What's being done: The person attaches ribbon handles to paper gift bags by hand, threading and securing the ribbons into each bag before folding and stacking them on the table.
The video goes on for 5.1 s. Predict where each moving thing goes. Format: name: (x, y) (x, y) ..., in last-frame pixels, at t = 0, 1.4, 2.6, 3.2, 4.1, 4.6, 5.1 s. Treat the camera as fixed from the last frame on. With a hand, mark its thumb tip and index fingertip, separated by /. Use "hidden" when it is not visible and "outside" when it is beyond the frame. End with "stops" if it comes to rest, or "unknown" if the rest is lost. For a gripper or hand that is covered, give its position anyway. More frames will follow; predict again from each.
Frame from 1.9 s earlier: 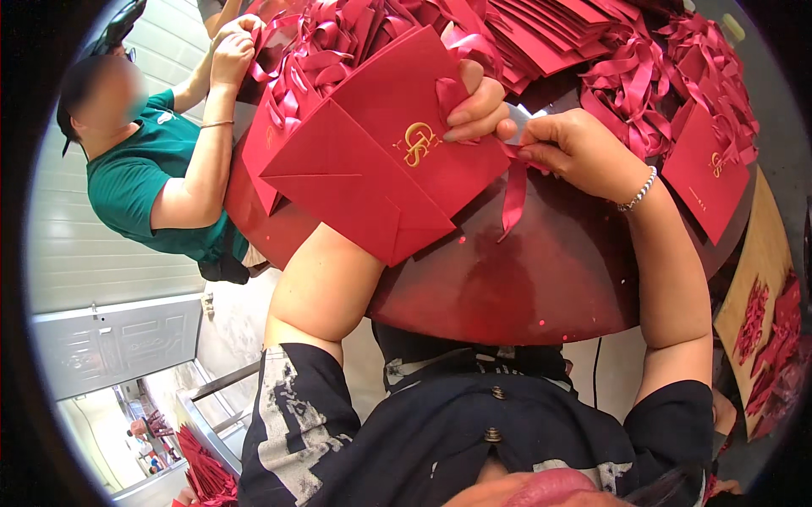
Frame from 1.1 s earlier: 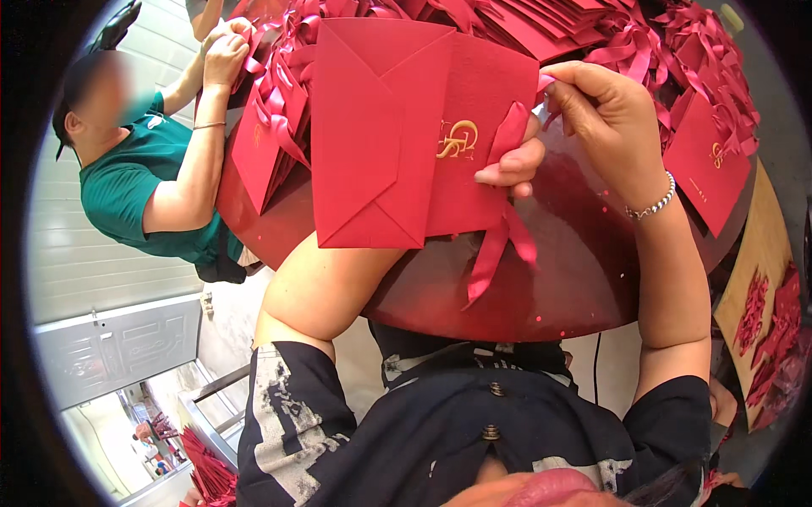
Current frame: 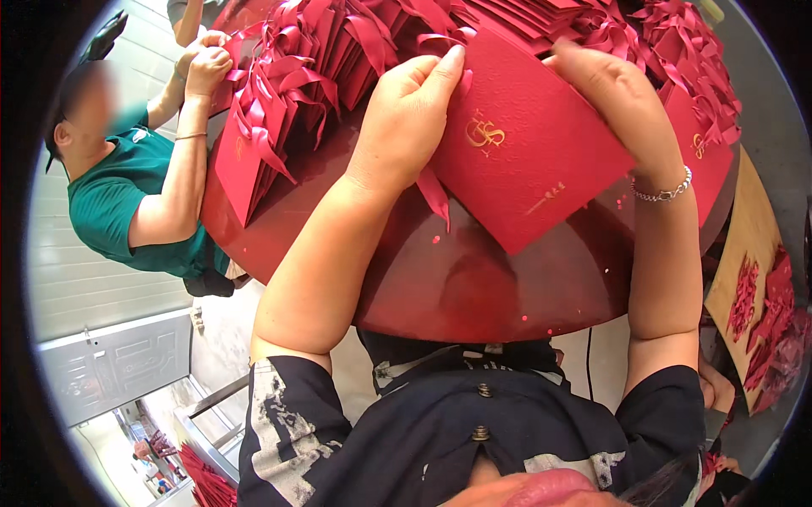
red gift bag with ribbon handles: (523, 137) (686, 165) (694, 122) (691, 132) stops
flat red gift bag without handles: hidden hidden hidden hidden outside outside (567, 35)
left hand: (460, 51)/(477, 86) (510, 138)/(503, 120) unknown
right hand: (549, 69)/(537, 75) (703, 177)/(734, 176) (701, 116)/(737, 126) (717, 125)/(751, 138) (550, 7)/outside outside (640, 48)/(629, 68)

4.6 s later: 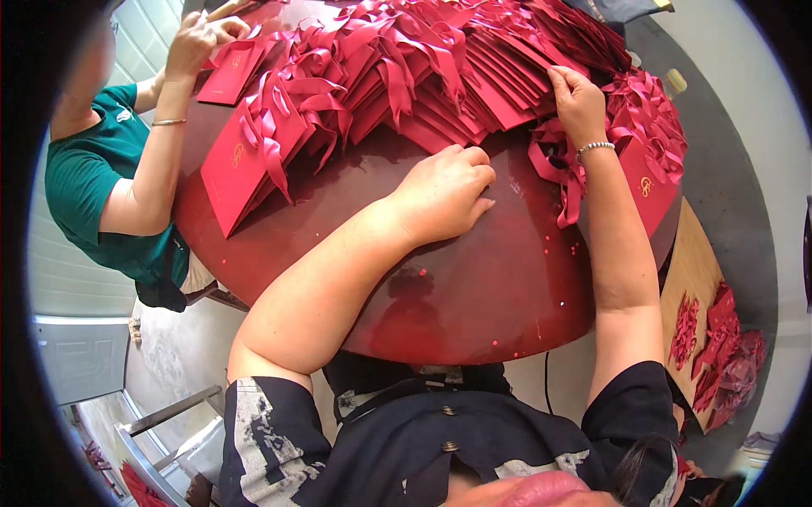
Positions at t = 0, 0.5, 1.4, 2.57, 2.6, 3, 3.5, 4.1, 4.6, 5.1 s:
flat red gift bag without handles: (533, 53) (552, 111) (517, 152) (469, 207) (463, 212) (446, 266) stops
red satin ribbon: hidden hidden hidden hidden hidden (539, 163) (497, 189) (525, 189) stops
left hand: (485, 204)/(484, 186) (466, 110)/(464, 110) (470, 133)/(458, 117) (463, 152)/(467, 141) (464, 157)/(469, 148) (475, 170)/(477, 159) (477, 203)/(481, 185) (483, 201)/(477, 191) stops
right hand: (551, 71)/(555, 67) (607, 125)/(595, 141) (570, 175)/(578, 207) (529, 331)/(506, 305) (535, 299)/(516, 274) (540, 175)/(544, 158) (520, 198)/(514, 181) outside unknown

